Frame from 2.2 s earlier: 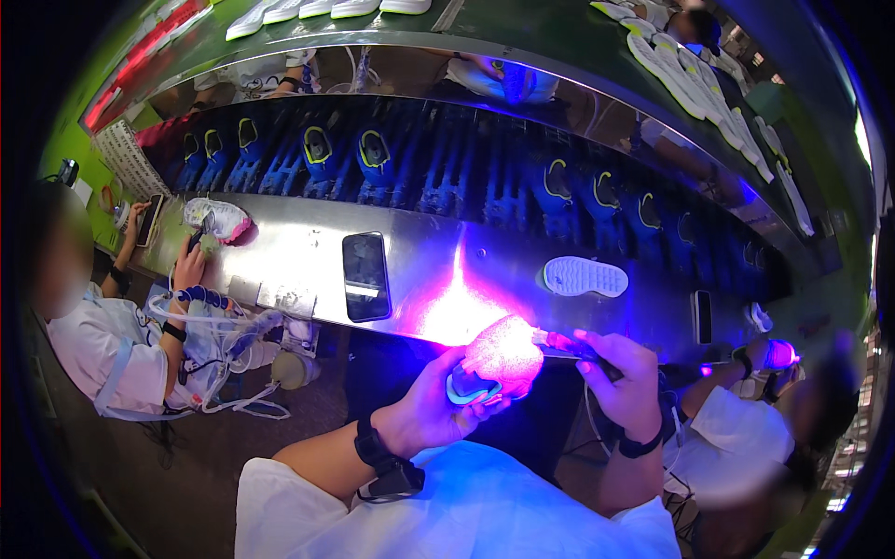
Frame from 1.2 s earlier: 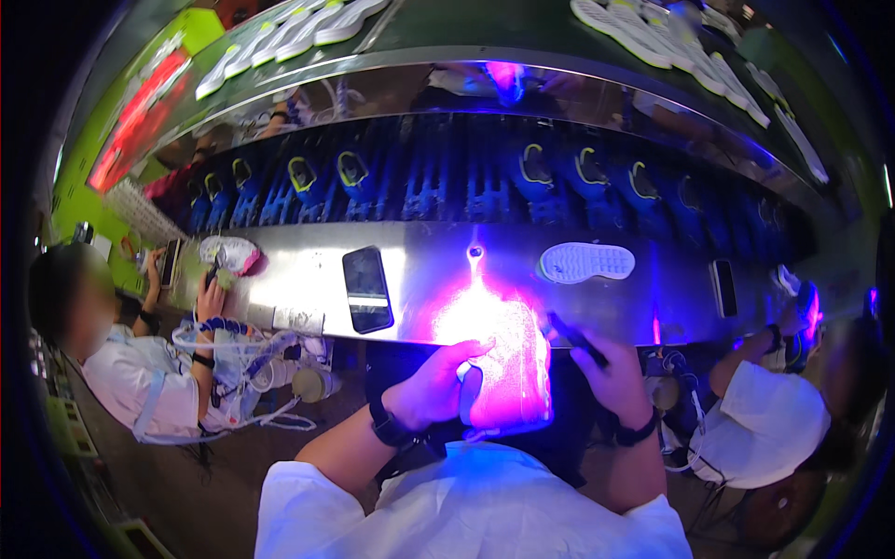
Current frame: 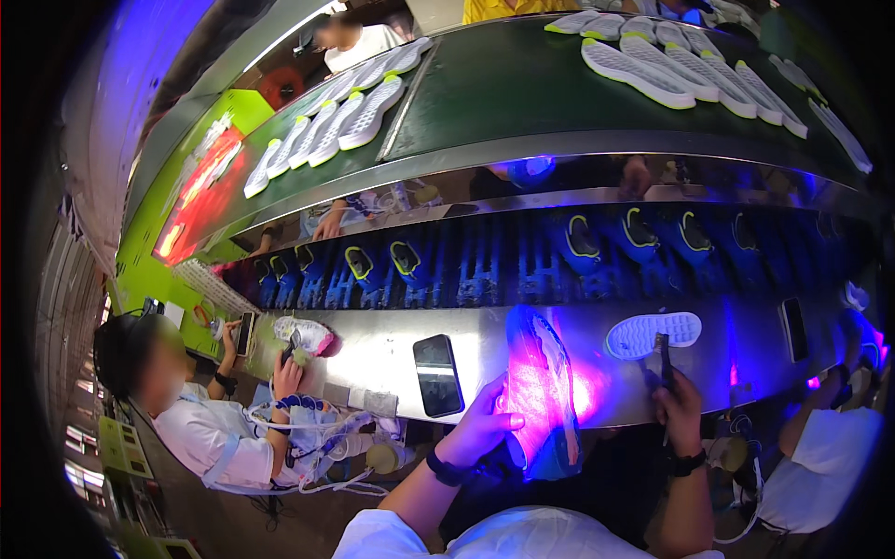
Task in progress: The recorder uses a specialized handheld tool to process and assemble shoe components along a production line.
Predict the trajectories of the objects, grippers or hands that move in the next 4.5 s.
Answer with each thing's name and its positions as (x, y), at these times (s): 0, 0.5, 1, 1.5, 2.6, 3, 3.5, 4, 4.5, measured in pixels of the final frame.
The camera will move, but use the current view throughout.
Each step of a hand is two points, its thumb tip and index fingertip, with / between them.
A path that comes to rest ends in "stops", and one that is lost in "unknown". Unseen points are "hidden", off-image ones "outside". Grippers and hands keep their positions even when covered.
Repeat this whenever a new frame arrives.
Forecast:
black-handled glue brush: (666, 366) (670, 371) (674, 371) (680, 369) (681, 379) (686, 385) (683, 379) (681, 378) (689, 378)
blue shoe upper with lime collar: (540, 391) (550, 403) (541, 421) (421, 414) (483, 271) (440, 262) stops
blue shoe upper with lime collar: (580, 242) (580, 242) (580, 242) (580, 242) (580, 242) (580, 242) (542, 250) (492, 255) (492, 255)
blue shoe upper with lime collar: (639, 233) (639, 233) (639, 233) (639, 233) (639, 233) (639, 233) (639, 233) (639, 238) (632, 308)
left hand: (519, 422)/(528, 368) (538, 433)/(537, 374) (526, 436)/(521, 395) (430, 428)/(392, 409) (484, 258)/(461, 248) (499, 202)/(493, 189) (547, 217)/(536, 204) (618, 215)/(601, 204) (569, 302)/(576, 291)
right hand: (662, 390)/(665, 368) (663, 397)/(668, 371) (668, 396)/(669, 372) (673, 393)/(675, 369) (674, 402)/(676, 382) (677, 410)/(682, 387) (676, 403)/(679, 381) (673, 403)/(680, 378) (682, 399)/(687, 375)

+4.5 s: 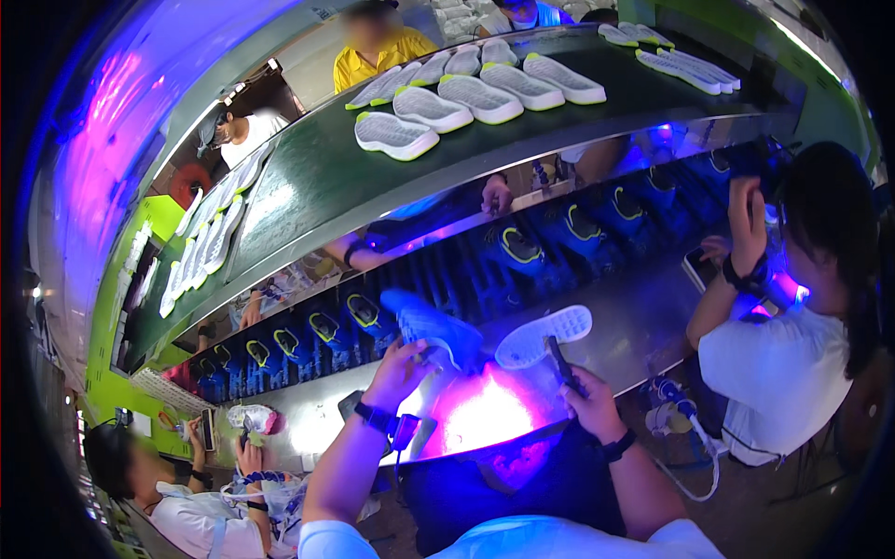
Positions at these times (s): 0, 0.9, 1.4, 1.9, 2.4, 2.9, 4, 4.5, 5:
black-handled glue brush: (564, 368) (514, 423) (530, 446) (546, 464) (573, 472) (595, 454) (552, 407) (570, 418) (567, 395)
blue shoe upper with lime collar: (434, 333) (460, 471) (462, 470) (466, 468) (479, 460) (495, 434) (479, 450) (505, 456) (517, 448)
left hand: (418, 337)/(426, 326) (497, 503)/(475, 475) (483, 502)/(480, 477) (495, 498)/(487, 467) (520, 476)/(495, 439) (548, 442)/(506, 401) (505, 487)/(481, 423) (515, 494)/(502, 437) (528, 484)/(520, 438)
right hand: (562, 388)/(562, 365) (522, 433)/(517, 413) (534, 458)/(525, 437) (551, 476)/(540, 454) (574, 487)/(562, 466) (596, 472)/(592, 445) (559, 426)/(547, 395) (577, 438)/(565, 412) (572, 412)/(565, 391)

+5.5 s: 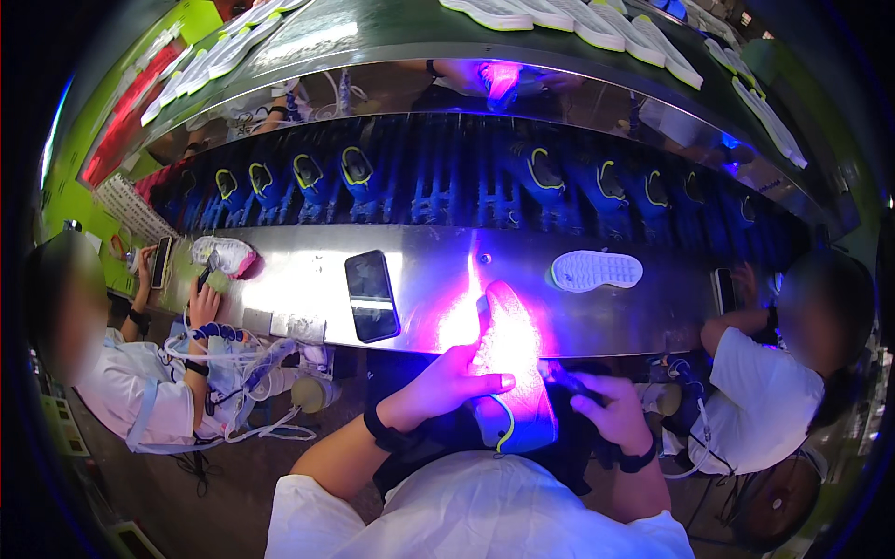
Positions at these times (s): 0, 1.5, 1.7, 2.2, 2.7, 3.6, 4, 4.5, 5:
black-handled glue brush: (573, 384) (602, 368) (588, 362) (588, 365) (600, 357) (621, 300) (623, 302) (618, 300) (619, 318)
blue shoe upper with lime collar: (509, 366) (518, 368) (509, 370) (512, 387) (491, 232) (388, 168) stops
blue shoe upper with lime collar: (544, 176) (544, 176) (544, 176) (544, 176) (544, 176) (511, 180) (469, 177) (458, 170) (458, 170)
blue shoe upper with lime collar: (608, 187) (608, 187) (608, 187) (608, 187) (608, 187) (608, 187) (608, 187) (581, 188) (588, 280)
left hand: (509, 387)/(513, 351) (484, 350)/(527, 367) (481, 353)/(532, 373) (488, 347)/(535, 354) (496, 231)/(469, 202) (502, 145)/(489, 138) (465, 142)/(449, 131) (555, 176)/(537, 168) (554, 315)/(533, 259)
right hand: (571, 403)/(567, 374) (612, 385)/(608, 353) (595, 381)/(589, 352) (582, 380)/(585, 350) (598, 380)/(599, 352) (614, 322)/(616, 303) (617, 326)/(619, 307) (611, 326)/(615, 305) (615, 339)/(620, 313)

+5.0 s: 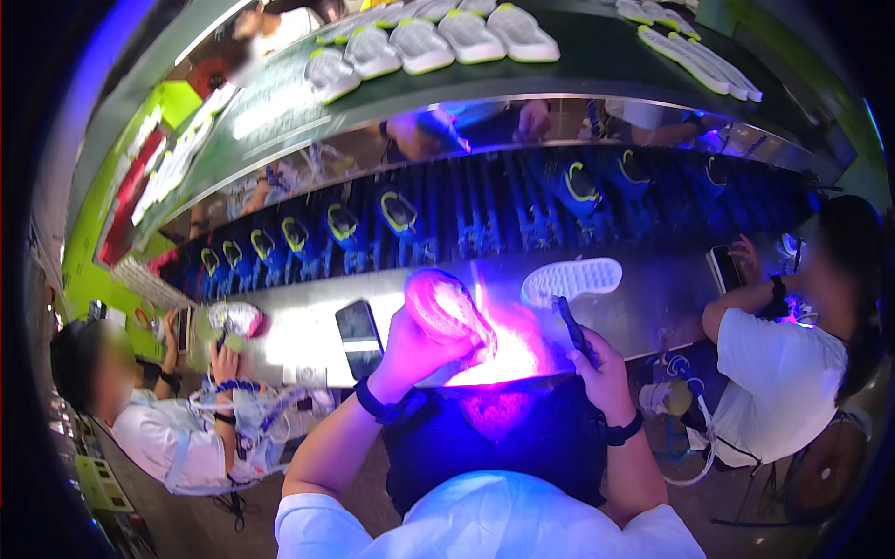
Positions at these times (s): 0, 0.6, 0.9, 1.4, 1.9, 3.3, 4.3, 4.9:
black-handled glue brush: (575, 331) (527, 364) (536, 389) (550, 404) (571, 422) (582, 354) (590, 375) (602, 421)
blue shoe upper with lime collar: (447, 316) (466, 403) (471, 403) (476, 402) (497, 398) (495, 346) (540, 395) (504, 391)
left hand: (476, 344)/(455, 293) (492, 446)/(478, 410) (486, 445)/(485, 413) (492, 444)/(494, 409) (525, 428)/(513, 385) (496, 388)/(487, 318) (538, 404)/(515, 372) (510, 395)/(504, 360)
right hand: (573, 353)/(576, 326) (532, 377)/(531, 357) (535, 404)/(533, 383) (551, 421)/(545, 399) (570, 437)/(564, 414) (581, 377)/(577, 350) (591, 397)/(588, 370) (605, 436)/(596, 411)

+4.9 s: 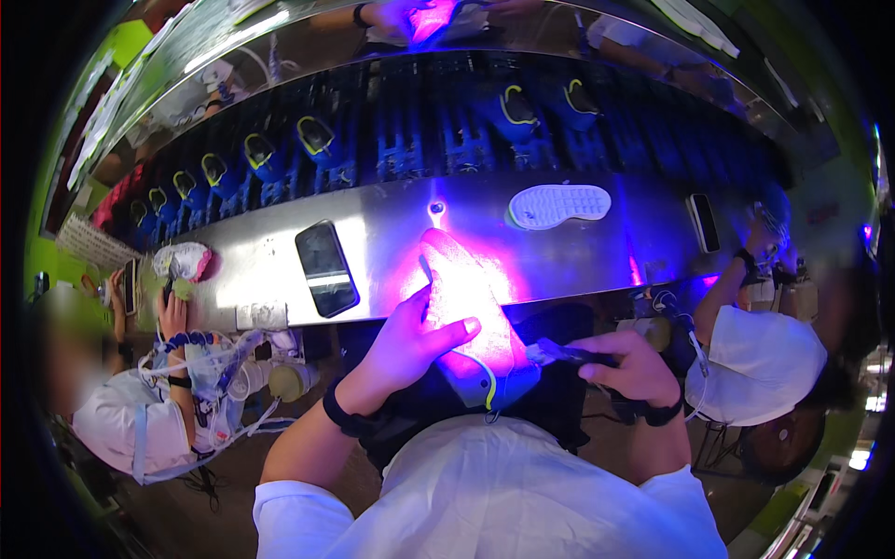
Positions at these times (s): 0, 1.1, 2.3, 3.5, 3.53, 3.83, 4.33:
black-handled glue brush: (576, 356) (584, 306) (590, 265) (591, 246) (592, 246) stops
blue shoe upper with lime collar: (473, 321) (497, 321) (382, 138) (353, 131) stops
blue shoe upper with lime collar: (517, 112) (517, 112) (517, 112) (480, 109) (484, 107) (460, 109) (419, 115)
blue shoe upper with lime collar: (579, 103) (579, 103) (579, 103) (579, 103) (579, 103) (575, 106) (557, 166)
left hand: (478, 326)/(467, 286) (468, 305)/(521, 339) (392, 111)/(367, 105) (503, 90)/(489, 76) (525, 91)/(509, 77) (552, 93)/(536, 81) (484, 153)/(488, 149)
right hand: (580, 373)/(569, 345) (584, 327)/(582, 293) (588, 293)/(586, 267) (589, 268)/(592, 248) (587, 267)/(591, 246) (581, 262)/(588, 238) (589, 259)/(592, 238)

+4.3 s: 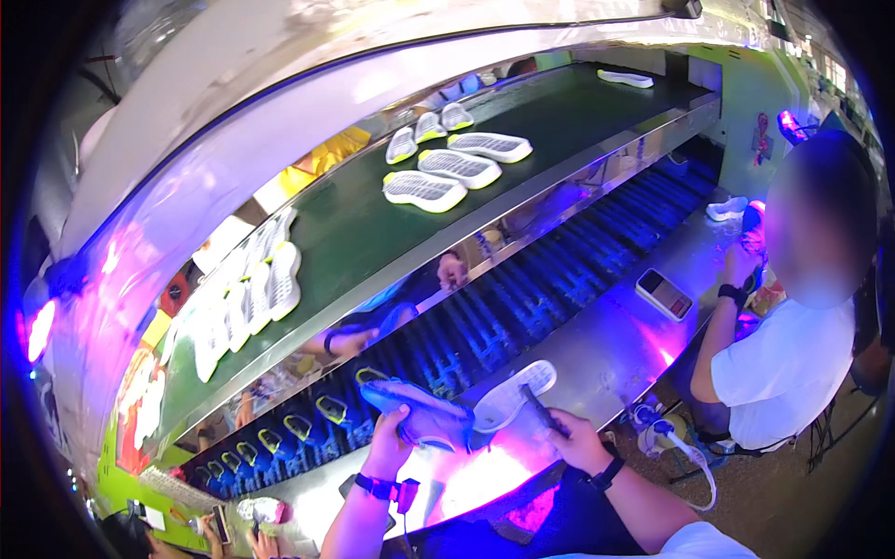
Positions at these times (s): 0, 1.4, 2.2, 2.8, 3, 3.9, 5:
black-handled glue brush: (544, 414) (518, 490) (552, 503) (582, 498) (574, 475) (512, 447) (579, 473)
blue shoe upper with lime collar: (422, 416) (458, 523) (467, 514) (479, 492) (474, 478) (442, 479) (513, 495)
left hand: (405, 408)/(412, 400) (488, 548)/(477, 527) (517, 531)/(485, 503) (523, 493)/(492, 467) (522, 478)/(484, 449) (482, 505)/(438, 457) (517, 497)/(503, 476)
right hand: (547, 432)/(543, 413) (523, 500)/(515, 484) (556, 515)/(544, 499) (580, 515)/(573, 496) (576, 489)/(569, 467) (517, 463)/(511, 443) (583, 488)/(570, 472)

